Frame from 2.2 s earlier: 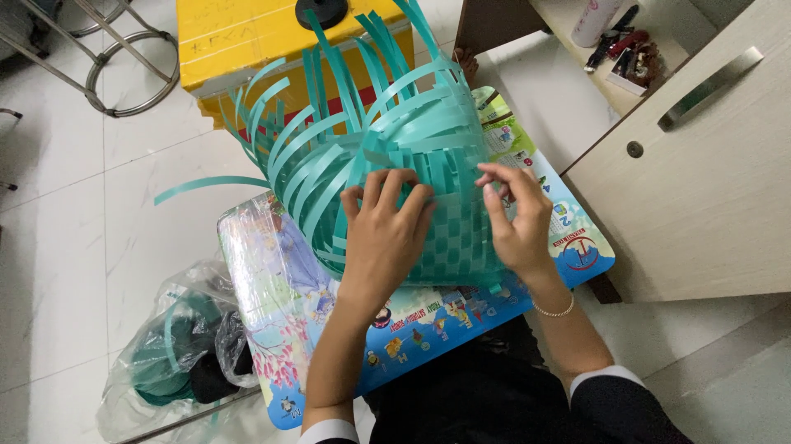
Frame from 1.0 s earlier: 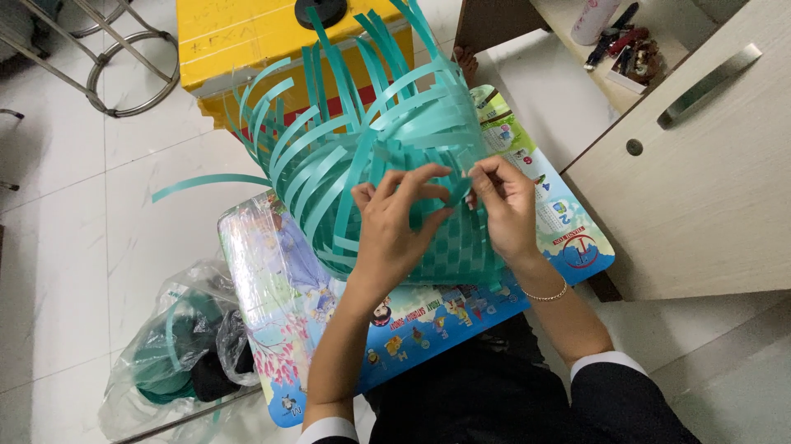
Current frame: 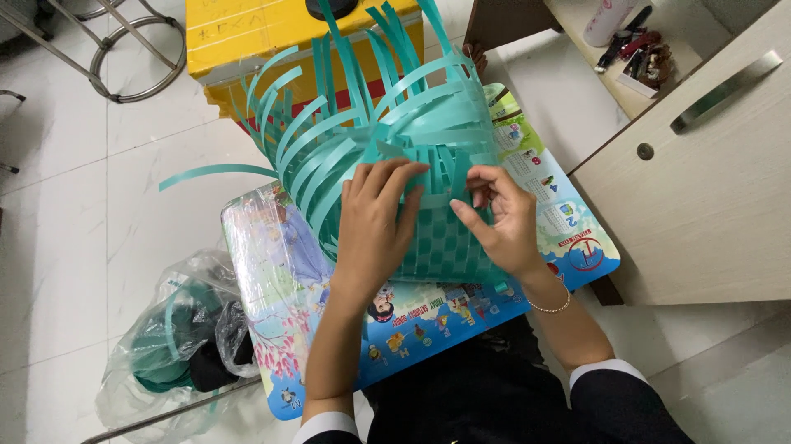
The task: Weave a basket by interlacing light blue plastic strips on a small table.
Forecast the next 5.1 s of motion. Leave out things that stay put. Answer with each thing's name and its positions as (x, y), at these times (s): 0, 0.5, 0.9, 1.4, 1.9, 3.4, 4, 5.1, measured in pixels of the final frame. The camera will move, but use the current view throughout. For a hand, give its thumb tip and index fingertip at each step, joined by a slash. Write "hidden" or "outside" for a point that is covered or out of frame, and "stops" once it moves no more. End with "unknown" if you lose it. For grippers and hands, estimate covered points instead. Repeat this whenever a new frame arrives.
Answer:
left hand: (415, 188)/(428, 168) (413, 190)/(440, 148) (424, 180)/(436, 133) (431, 210)/(453, 180) (434, 206)/(451, 176) (414, 212)/(424, 156) (416, 207)/(411, 132) (453, 205)/(459, 163)
right hand: (453, 201)/(466, 178) (451, 202)/(465, 178) (454, 200)/(469, 180) (457, 195)/(467, 179) (454, 205)/(481, 171) (513, 201)/(506, 178) (486, 184)/(470, 153) (527, 164)/(525, 127)

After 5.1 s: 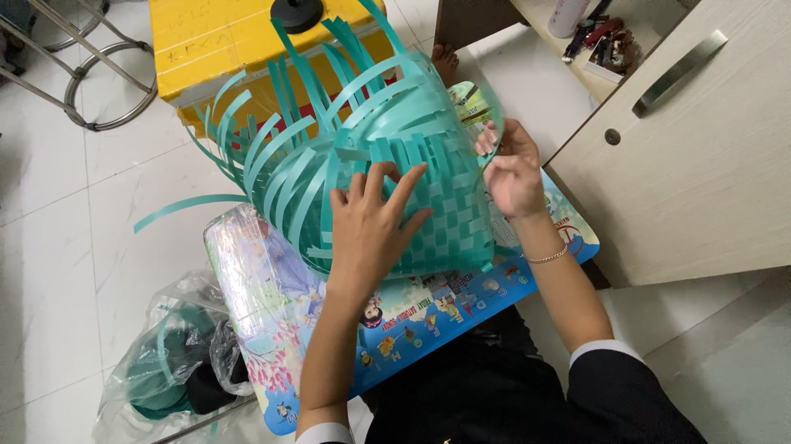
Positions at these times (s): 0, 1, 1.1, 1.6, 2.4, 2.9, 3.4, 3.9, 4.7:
left hand: (423, 207)/(423, 165) (433, 205)/(424, 185) (432, 209)/(424, 189) (431, 208)/(428, 191) (445, 172)/(447, 145) (440, 176)/(465, 164) (440, 176)/(464, 177) (445, 178)/(456, 163) (428, 160)/(436, 141)
right hand: (493, 160)/(488, 124) (466, 165)/(451, 138) (458, 163)/(444, 141) (465, 140)/(465, 121) (470, 155)/(468, 149) (490, 141)/(487, 126) (483, 144)/(483, 131) (479, 165)/(474, 149) (431, 187)/(430, 165)

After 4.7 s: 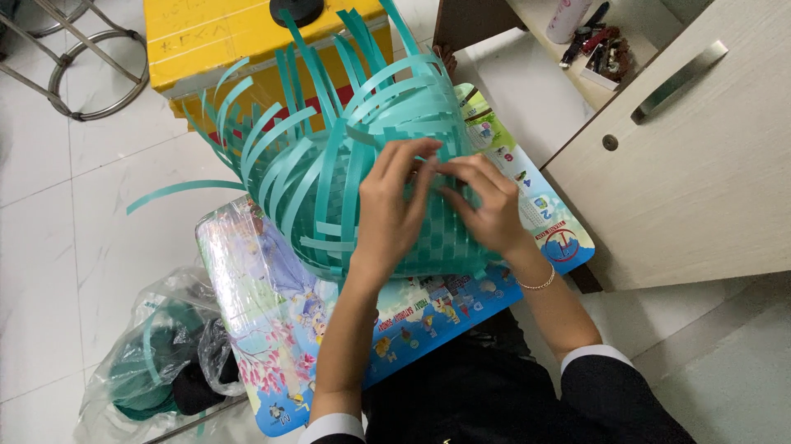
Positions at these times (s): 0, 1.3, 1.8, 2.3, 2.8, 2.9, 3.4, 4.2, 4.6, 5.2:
left hand: (433, 160)/(442, 141) (429, 175)/(438, 160) (433, 170)/(419, 117) (438, 172)/(427, 123) (449, 174)/(439, 141) (447, 176)/(443, 142) (447, 174)/(438, 141) (418, 175)/(419, 147) (438, 161)/(441, 139) (452, 180)/(458, 155)
right hand: (434, 187)/(434, 165) (437, 180)/(444, 171) (465, 161)/(468, 159) (468, 160)/(474, 158) (481, 152)/(481, 150) (480, 152)/(482, 149) (474, 160)/(476, 156) (457, 175)/(462, 158) (447, 182)/(454, 157) (445, 178)/(452, 162)

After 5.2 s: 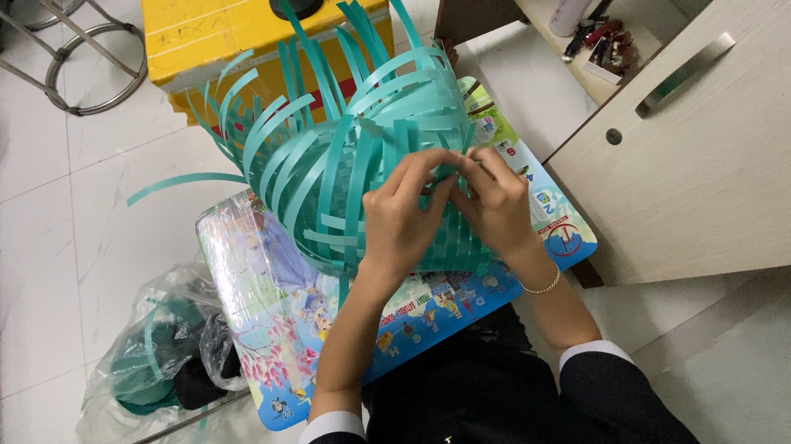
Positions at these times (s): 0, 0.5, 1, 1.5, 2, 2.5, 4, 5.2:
left hand: (450, 177)/(456, 152) (434, 168)/(434, 147) (416, 169)/(395, 123) (417, 181)/(383, 107) (419, 186)/(381, 110) (408, 165)/(374, 108) (406, 170)/(400, 165) (401, 165)/(397, 170)
right hand: (444, 175)/(451, 159) (448, 175)/(451, 158) (442, 177)/(442, 161) (443, 175)/(440, 160) (449, 168)/(441, 161) (450, 179)/(457, 155) (421, 226)/(436, 192) (400, 234)/(431, 206)

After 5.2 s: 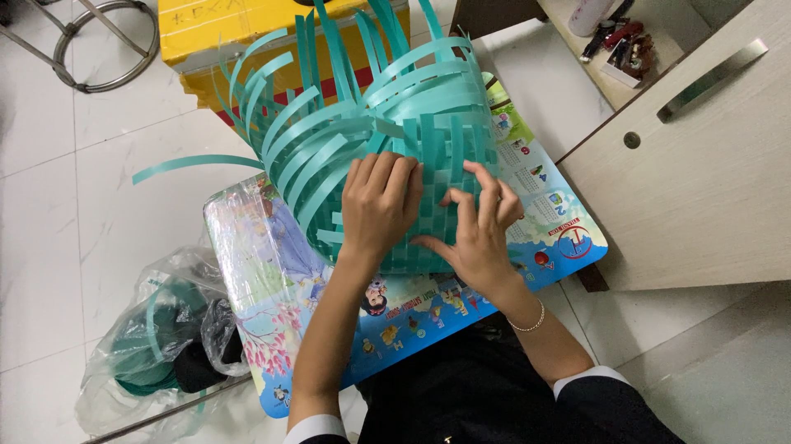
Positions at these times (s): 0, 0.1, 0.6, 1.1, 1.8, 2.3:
left hand: (419, 163)/(414, 168) (418, 162)/(414, 169) (418, 168)/(416, 171) (414, 169)/(417, 170) (430, 174)/(413, 171) (436, 178)/(417, 165)
right hand: (412, 232)/(445, 206) (412, 234)/(444, 208) (418, 233)/(459, 186) (423, 231)/(457, 186) (441, 217)/(493, 162) (439, 219)/(490, 160)

